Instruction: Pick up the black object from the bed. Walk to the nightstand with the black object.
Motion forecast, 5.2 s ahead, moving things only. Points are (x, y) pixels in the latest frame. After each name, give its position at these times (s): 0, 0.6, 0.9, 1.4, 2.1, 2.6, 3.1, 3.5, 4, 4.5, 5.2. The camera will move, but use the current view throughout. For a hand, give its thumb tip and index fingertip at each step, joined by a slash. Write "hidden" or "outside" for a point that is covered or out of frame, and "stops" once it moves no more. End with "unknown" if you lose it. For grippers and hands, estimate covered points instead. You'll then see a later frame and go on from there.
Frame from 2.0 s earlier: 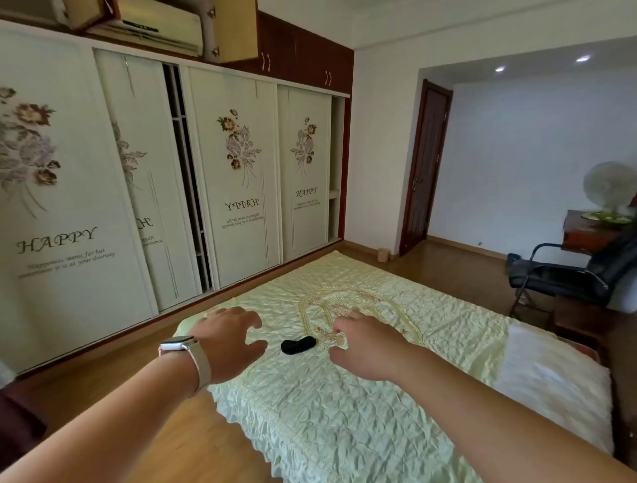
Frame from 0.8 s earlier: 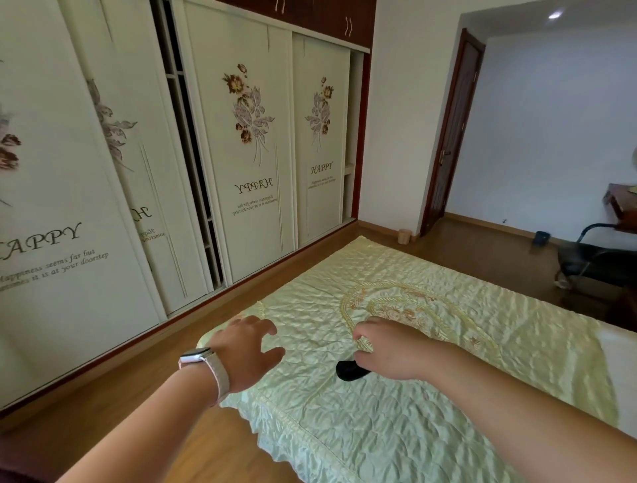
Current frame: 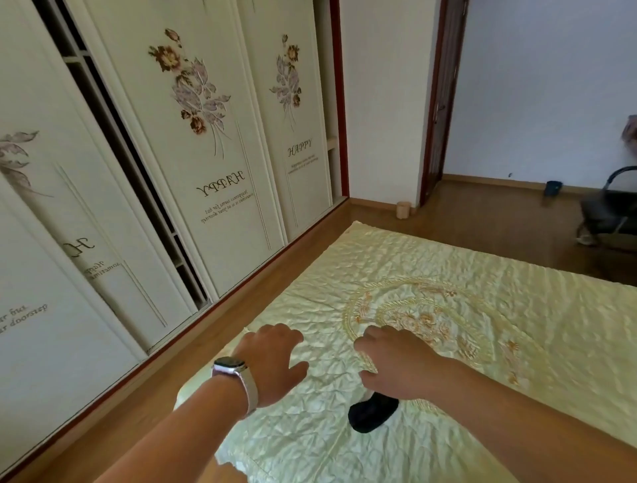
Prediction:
black and light blue eye mask: (374, 411) (374, 411) (374, 411) (374, 411) (378, 412) (383, 395) (399, 355) (387, 318) (356, 285) (351, 273) (202, 294)
left hand: (310, 359)/(306, 332) (306, 325)/(312, 315) (325, 350)/(330, 345) (356, 382)/(356, 385) (366, 412)/(362, 411) (372, 394)/(377, 399) (386, 354)/(396, 355) (381, 305)/(396, 313) (358, 280)/(366, 281) (347, 267)/(357, 263) (198, 292)/(208, 286)
right hand: (358, 368)/(356, 344) (342, 338)/(351, 328) (366, 349)/(375, 347) (385, 388)/(389, 390) (390, 401)/(395, 401) (398, 380)/(398, 382) (411, 342)/(411, 342) (392, 320)/(389, 311) (355, 296)/(359, 293) (351, 279)/(351, 264) (209, 297)/(201, 287)

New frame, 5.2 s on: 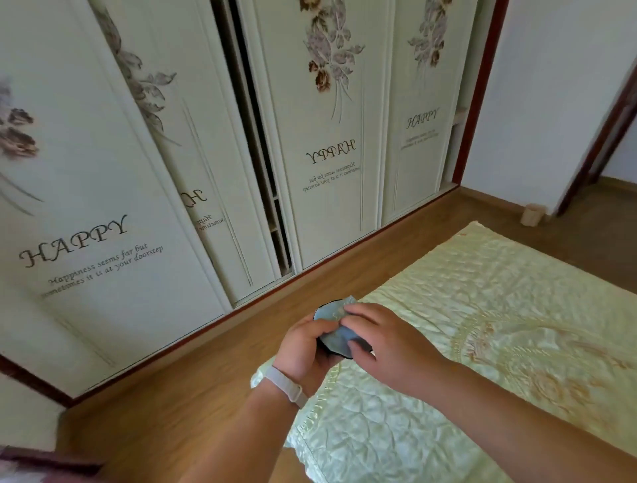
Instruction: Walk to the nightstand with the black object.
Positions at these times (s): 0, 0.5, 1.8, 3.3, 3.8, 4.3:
black and light blue eye mask: (339, 328) (119, 336) (132, 219) (256, 143) (308, 135) (334, 124)
left hand: (337, 328)/(348, 318) (117, 338)/(136, 321) (131, 221)/(142, 213) (255, 143)/(261, 140) (306, 134)/(314, 133) (333, 124)/(341, 123)
right hand: (352, 341)/(343, 322) (129, 340)/(123, 324) (139, 227)/(133, 215) (253, 147)/(255, 138) (305, 140)/(308, 132) (330, 127)/(334, 120)

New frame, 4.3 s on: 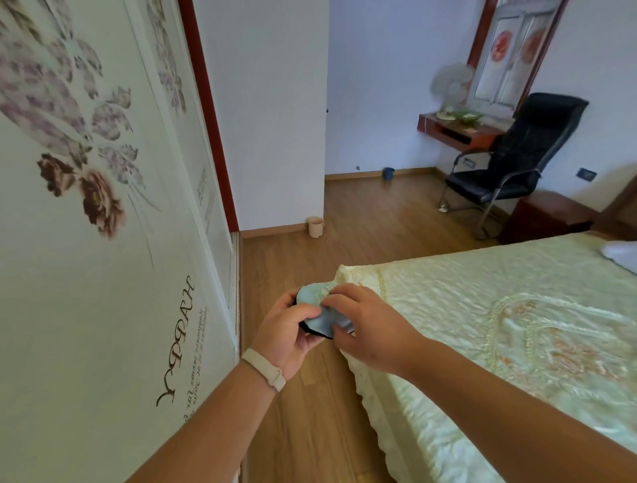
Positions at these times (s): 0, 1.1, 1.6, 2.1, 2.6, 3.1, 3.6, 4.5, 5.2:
black and light blue eye mask: (322, 310) (327, 198) (298, 166) (294, 149) (308, 132) (324, 129) (342, 116) (423, 117) (467, 120)
left hand: (321, 311)/(322, 293) (326, 199)/(325, 193) (296, 166)/(298, 162) (292, 149)/(295, 145) (306, 132)/(308, 129) (322, 129)/(326, 126) (341, 116)/(346, 114) (421, 116)/(427, 114) (465, 119)/(471, 118)
right hand: (332, 326)/(321, 302) (331, 205)/(326, 193) (300, 171)/(296, 161) (295, 154)/(293, 145) (310, 135)/(308, 129) (325, 133)/(324, 128) (341, 120)/(342, 113) (420, 122)/(424, 115) (464, 123)/(468, 118)

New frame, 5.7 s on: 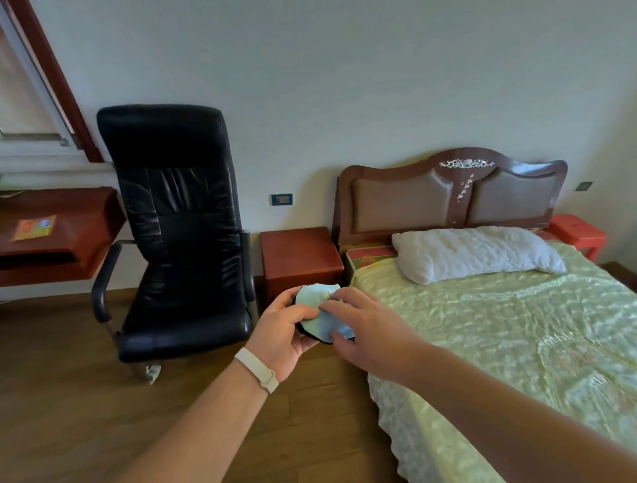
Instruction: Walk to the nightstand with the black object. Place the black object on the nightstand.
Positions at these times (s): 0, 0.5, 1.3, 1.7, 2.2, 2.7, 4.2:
black and light blue eye mask: (322, 313) (336, 228) (301, 194) (285, 180) (286, 177) (285, 186) (276, 234)
left hand: (315, 310)/(318, 290) (331, 226)/(331, 217) (298, 193)/(300, 192) (281, 178)/(284, 177) (283, 177)/(286, 175) (282, 186)/(283, 185) (271, 234)/(268, 235)
right hand: (331, 331)/(318, 303) (342, 237)/(333, 219) (305, 198)/(300, 188) (287, 183)/(283, 175) (288, 179)/(285, 173) (289, 187)/(284, 182) (281, 235)/(277, 234)

